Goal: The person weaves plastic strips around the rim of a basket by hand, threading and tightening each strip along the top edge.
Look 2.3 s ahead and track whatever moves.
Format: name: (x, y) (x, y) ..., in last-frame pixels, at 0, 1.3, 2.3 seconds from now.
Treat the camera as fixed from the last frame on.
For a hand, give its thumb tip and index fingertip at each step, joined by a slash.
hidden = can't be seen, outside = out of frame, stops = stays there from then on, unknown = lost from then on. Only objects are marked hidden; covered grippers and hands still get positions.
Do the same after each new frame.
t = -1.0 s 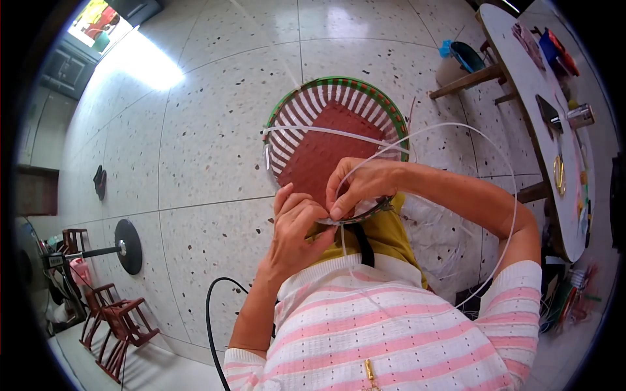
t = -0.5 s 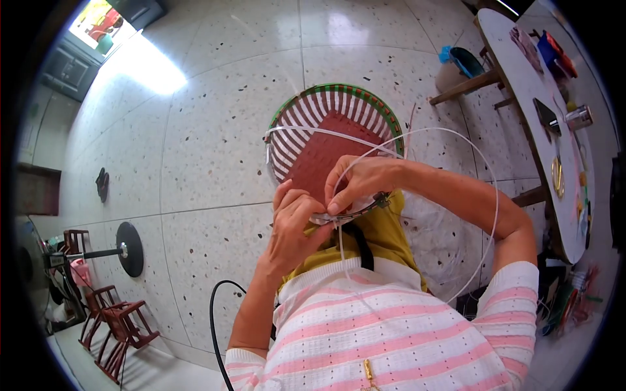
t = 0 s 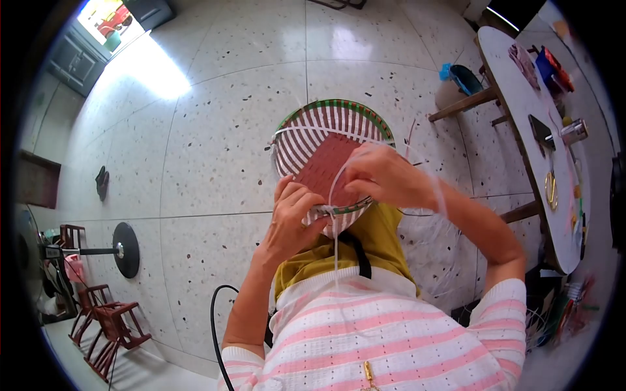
red and white woven basket with green rim: (331, 159) (320, 150) (312, 144)
long white plastic strip: (406, 150) (350, 211) (422, 165)
left hand: (325, 220)/(321, 204) (331, 186)/(319, 178) (333, 152)/(318, 128)
right hand: (351, 200)/(350, 189) (386, 238)/(385, 236) (611, 241)/(612, 226)

